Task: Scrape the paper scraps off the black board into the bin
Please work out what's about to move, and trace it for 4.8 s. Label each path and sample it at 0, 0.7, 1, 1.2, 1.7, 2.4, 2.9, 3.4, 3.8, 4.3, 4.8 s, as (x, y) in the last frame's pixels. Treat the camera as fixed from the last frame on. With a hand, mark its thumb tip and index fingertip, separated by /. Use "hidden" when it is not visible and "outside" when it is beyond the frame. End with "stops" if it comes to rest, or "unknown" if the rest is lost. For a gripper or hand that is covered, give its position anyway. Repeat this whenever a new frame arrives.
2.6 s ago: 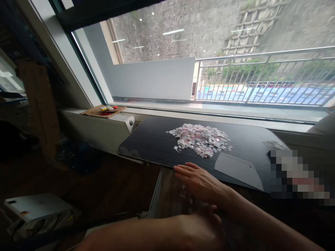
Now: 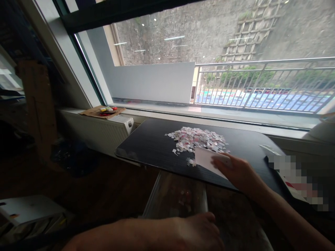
white plastic scraper: (212, 161) (205, 164) (203, 166) (199, 168) (201, 167) (208, 164) (204, 168) (205, 164) (204, 171) (205, 171) (217, 157)
right hand: (213, 160)/(211, 160) (206, 165)/(203, 166) (204, 166)/(202, 169) (201, 166)/(199, 169) (203, 166)/(201, 167) (210, 164)/(207, 164) (205, 165)/(203, 167) (205, 163)/(204, 164) (205, 168)/(205, 169) (205, 169)/(205, 171) (219, 156)/(217, 156)

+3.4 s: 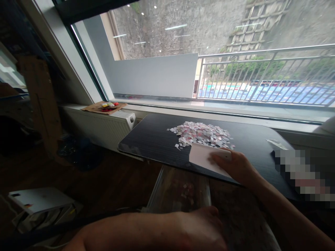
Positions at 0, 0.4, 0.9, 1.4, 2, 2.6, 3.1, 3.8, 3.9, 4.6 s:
white plastic scraper: (209, 158) (208, 166) (208, 166) (221, 151) (232, 156) (233, 157) (237, 154) (242, 161) (241, 161) (242, 156)
left hand: outside outside outside outside/(204, 250) outside/(203, 250) outside (209, 250)/(203, 249) (209, 249)/(202, 250) (209, 250)/(202, 250) (209, 247)/(203, 248)
right hand: (209, 158)/(208, 159) (209, 163)/(208, 164) (209, 163)/(208, 165) (223, 150)/(221, 151) (229, 155)/(225, 155) (232, 156)/(231, 158) (237, 154)/(236, 156) (245, 158)/(242, 161) (244, 158)/(241, 161) (241, 156)/(240, 159)

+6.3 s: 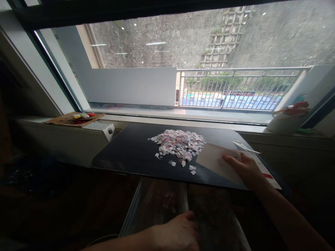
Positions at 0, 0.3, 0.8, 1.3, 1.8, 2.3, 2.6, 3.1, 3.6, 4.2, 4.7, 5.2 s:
white plastic scraper: (218, 162) (217, 171) (213, 172) (214, 165) (215, 167) (222, 171) (204, 168) (220, 169) (221, 174) (221, 171) (210, 171) (207, 174)
clear plastic bin: (160, 206) (160, 207) (159, 207) (160, 207) (158, 207) (159, 207) (158, 208) (156, 206) (155, 206) (156, 206) (162, 206) (169, 205)
right hand: (221, 155)/(221, 156) (219, 163)/(221, 164) (214, 163)/(215, 163) (215, 160)/(214, 160) (220, 162)/(219, 162) (220, 164)/(220, 164) (207, 163)/(207, 162) (221, 165)/(223, 165) (224, 168)/(221, 170) (226, 167)/(224, 167) (211, 170)/(212, 169) (207, 174)/(207, 172)

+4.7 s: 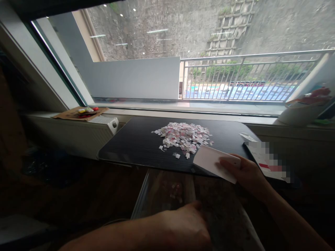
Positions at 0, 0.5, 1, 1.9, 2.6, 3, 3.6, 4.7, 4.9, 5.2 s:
white plastic scraper: (216, 163) (212, 166) (197, 156) (194, 148) (191, 153) (193, 159) (194, 153) (199, 162) stops
left hand: (201, 247)/(194, 250) (220, 246)/(221, 242) (205, 250)/(195, 248) (202, 250)/(193, 246) (200, 248)/(192, 247) (202, 247)/(193, 247) (204, 247)/(195, 247) unknown
right hand: (217, 162)/(218, 161) (213, 165)/(213, 164) (200, 153)/(200, 154) (195, 147)/(195, 147) (190, 150)/(190, 149) (193, 158)/(191, 157) (194, 153)/(192, 152) (200, 159)/(199, 159) (198, 160)/(197, 160) (200, 157)/(200, 158)

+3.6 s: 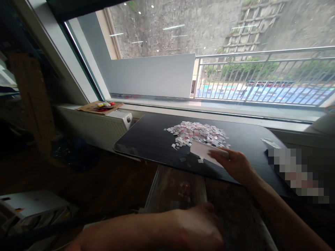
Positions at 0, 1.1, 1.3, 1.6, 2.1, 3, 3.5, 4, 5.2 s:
white plastic scraper: (208, 154) (213, 164) (209, 166) (212, 165) (206, 164) (227, 159) (233, 166) (239, 170) (238, 168)
clear plastic bin: (180, 193) (179, 192) (179, 192) (180, 192) (180, 192) (171, 191) (167, 192) stops
right hand: (209, 155)/(206, 153) (216, 161)/(213, 162) (214, 162)/(211, 163) (215, 159)/(214, 161) (210, 156)/(208, 158) (229, 157)/(227, 159) (235, 162)/(235, 166) (241, 167)/(240, 171) (241, 165)/(239, 169)

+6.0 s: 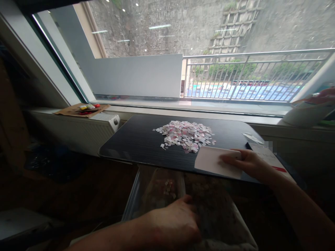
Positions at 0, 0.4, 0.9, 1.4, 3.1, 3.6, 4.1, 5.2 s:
white plastic scraper: (218, 162) (203, 153) (204, 156) (198, 161) (196, 161) (199, 162) (200, 170) (221, 159)
clear plastic bin: (159, 192) (169, 194) (170, 194) (171, 193) hidden hidden hidden (161, 193)
left hand: (187, 242)/(184, 242) (203, 250)/(194, 246) stops
right hand: (222, 156)/(221, 159) (202, 149)/(202, 150) (203, 155)/(203, 157) (197, 159)/(197, 161) (199, 156)/(198, 158) (201, 159)/(200, 161) (203, 163)/(203, 165) (218, 156)/(220, 161)

